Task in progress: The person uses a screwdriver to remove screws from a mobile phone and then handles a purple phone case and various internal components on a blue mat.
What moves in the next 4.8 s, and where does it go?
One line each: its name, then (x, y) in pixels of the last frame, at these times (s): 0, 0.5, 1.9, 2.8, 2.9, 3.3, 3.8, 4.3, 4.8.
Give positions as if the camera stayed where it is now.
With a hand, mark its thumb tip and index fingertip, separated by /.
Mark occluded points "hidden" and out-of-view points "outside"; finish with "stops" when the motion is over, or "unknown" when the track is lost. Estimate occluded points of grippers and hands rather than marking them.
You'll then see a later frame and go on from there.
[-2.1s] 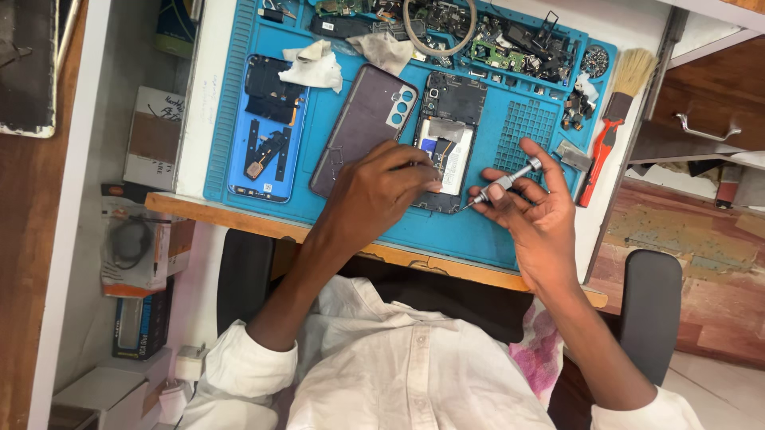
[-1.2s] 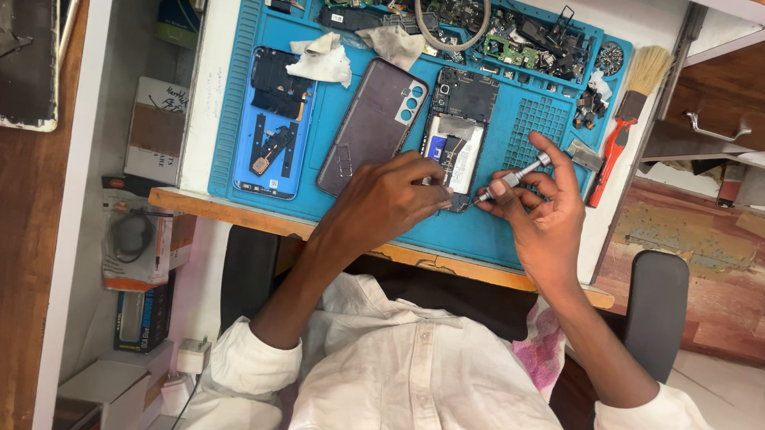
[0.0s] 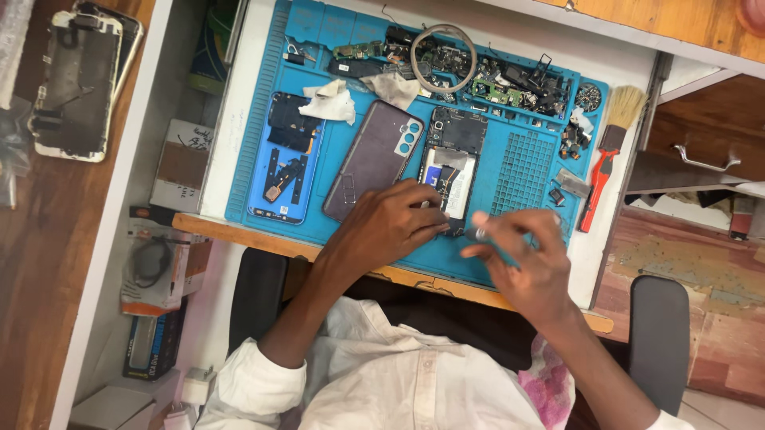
silver precision screwdriver: (477, 233) (479, 237) hidden hidden (469, 236) (516, 199) (502, 184) stops
left hand: (443, 232)/(440, 223) (436, 214)/(446, 202) (431, 192)/(429, 182) (435, 192)/(431, 182) (434, 192)/(431, 183) (442, 208)/(439, 193) (445, 215)/(440, 203) (443, 215)/(440, 203) (430, 209)/(436, 198)
right hand: (474, 239)/(476, 213) (498, 246)/(479, 226) (487, 240)/(466, 221) (483, 237)/(462, 226) (490, 234)/(467, 223) (513, 207)/(554, 157) (504, 188)/(547, 136) stops

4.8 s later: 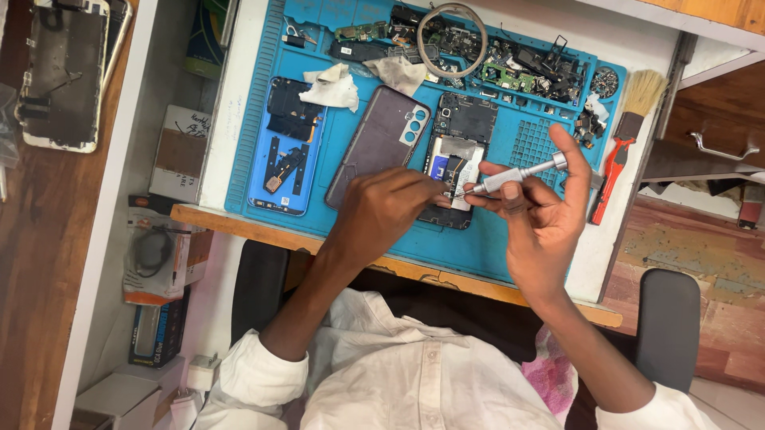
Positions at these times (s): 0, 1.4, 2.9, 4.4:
silver precision screwdriver: (509, 178) (450, 201) (434, 217) hidden
left hand: (435, 200)/(441, 189) (410, 208)/(416, 203) (403, 165)/(398, 155) (405, 171)/(403, 157)
right hand: (510, 185)/(559, 129) (447, 213)/(464, 162) (452, 214)/(427, 188) (436, 219)/(400, 206)

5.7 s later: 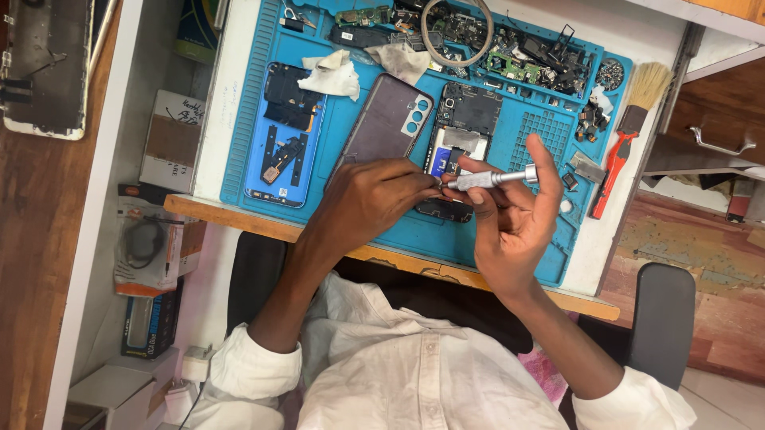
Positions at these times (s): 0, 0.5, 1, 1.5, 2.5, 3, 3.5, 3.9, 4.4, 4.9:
silver precision screwdriver: (488, 179) (502, 185) (484, 189) hidden hidden (462, 206) (462, 204) (467, 196) stops
purple phone case: (386, 127) (386, 127) (386, 127) (386, 127) (386, 127) (386, 127) (386, 127) (389, 135) (393, 157) (394, 160)
left hand: (434, 194)/(427, 181) (431, 230)/(444, 171) (431, 223)/(439, 175) (430, 221)/(438, 174) (433, 199)/(434, 172) (434, 203)/(434, 148) (374, 128)/(361, 104) (405, 161)/(369, 90) (416, 176)/(377, 92) (414, 179)/(358, 107)
right hand: (477, 190)/(531, 145) (495, 192)/(539, 141) (491, 199)/(508, 150) (470, 210)/(451, 193) (490, 203)/(455, 186) (472, 204)/(465, 186) (479, 206)/(456, 185) (464, 202)/(472, 172) stops

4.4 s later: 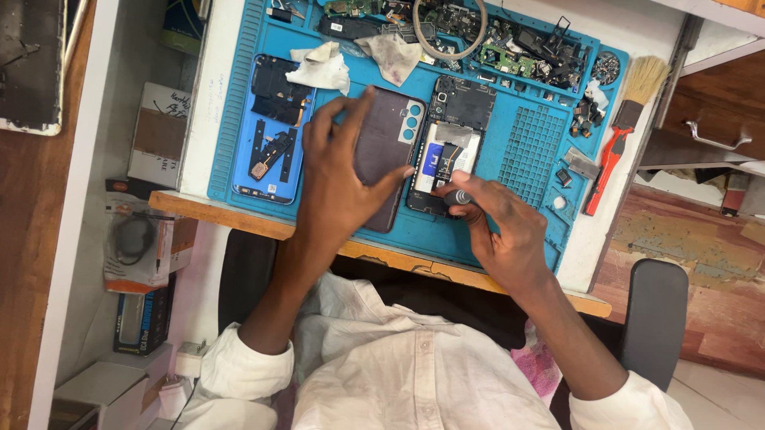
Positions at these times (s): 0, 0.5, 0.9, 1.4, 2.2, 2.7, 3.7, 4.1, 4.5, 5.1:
silver precision screwdriver: (458, 197) (459, 199) (505, 197) (575, 162) (526, 188) (536, 169) stops
purple phone case: (382, 155) (384, 158) (377, 165) (393, 154) (320, 148) (438, 149) (470, 136) (483, 135) (563, 153) (520, 162)
left hand: (409, 173)/(368, 87) (407, 176)/(350, 103) (399, 165)/(352, 98) (376, 166)/(419, 113) (283, 109)/(285, 46) (434, 121)/(429, 76) (458, 175)/(455, 101) (457, 156)/(466, 99) (281, 72)/(293, 54) (239, 146)/(232, 134)
right hand: (462, 201)/(458, 171) (462, 200)/(461, 170) (489, 195)/(530, 159) (545, 160)/(608, 118) (512, 176)/(522, 137) (478, 186)/(480, 163) (472, 195)/(487, 155) (450, 219)/(512, 136) (497, 214)/(565, 145) (516, 184)/(503, 155)

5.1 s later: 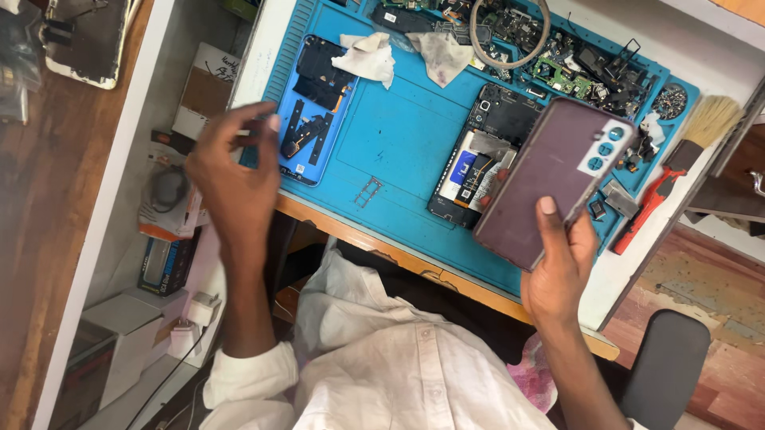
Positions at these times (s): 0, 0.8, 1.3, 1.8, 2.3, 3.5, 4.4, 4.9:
purple phone case: (555, 182) (548, 232) (564, 205) (533, 195) (568, 175) (490, 191) (507, 188) (544, 184)
opened black phone with exposed battery: (482, 156) (482, 156) (482, 156) (473, 167) (463, 177) (485, 182) stops
small black camera cover piece: hidden hidden hidden hidden hidden hidden (91, 160) (460, 134)
left hand: (276, 119)/(271, 107) (544, 240)/(547, 225) (471, 130)/(469, 73) (484, 153)/(484, 77) (492, 142)/(506, 88) unknown
right hand: (545, 202)/(537, 171) (528, 243)/(518, 233) (592, 201)/(548, 200) (562, 196)/(541, 231) (604, 196)/(596, 177) (523, 196)/(498, 191) (542, 195)/(517, 186) (570, 196)/(546, 179)

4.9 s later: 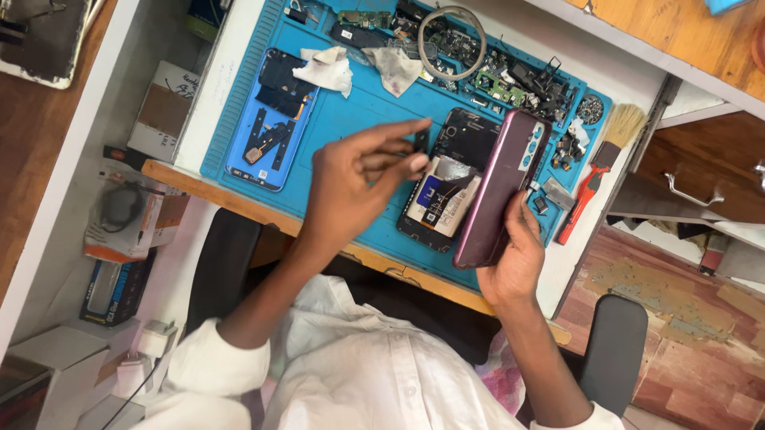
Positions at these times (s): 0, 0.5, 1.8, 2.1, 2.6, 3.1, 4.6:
small black camera cover piece: (422, 142) (432, 130) (446, 144) (446, 151) (444, 141) (441, 142) (435, 153)
left hand: (418, 159)/(419, 115) (427, 129)/(429, 111) (449, 149)/(455, 131) (448, 175)/(449, 155) (435, 151)/(430, 143) (436, 152)/(429, 138) (428, 173)/(444, 135)

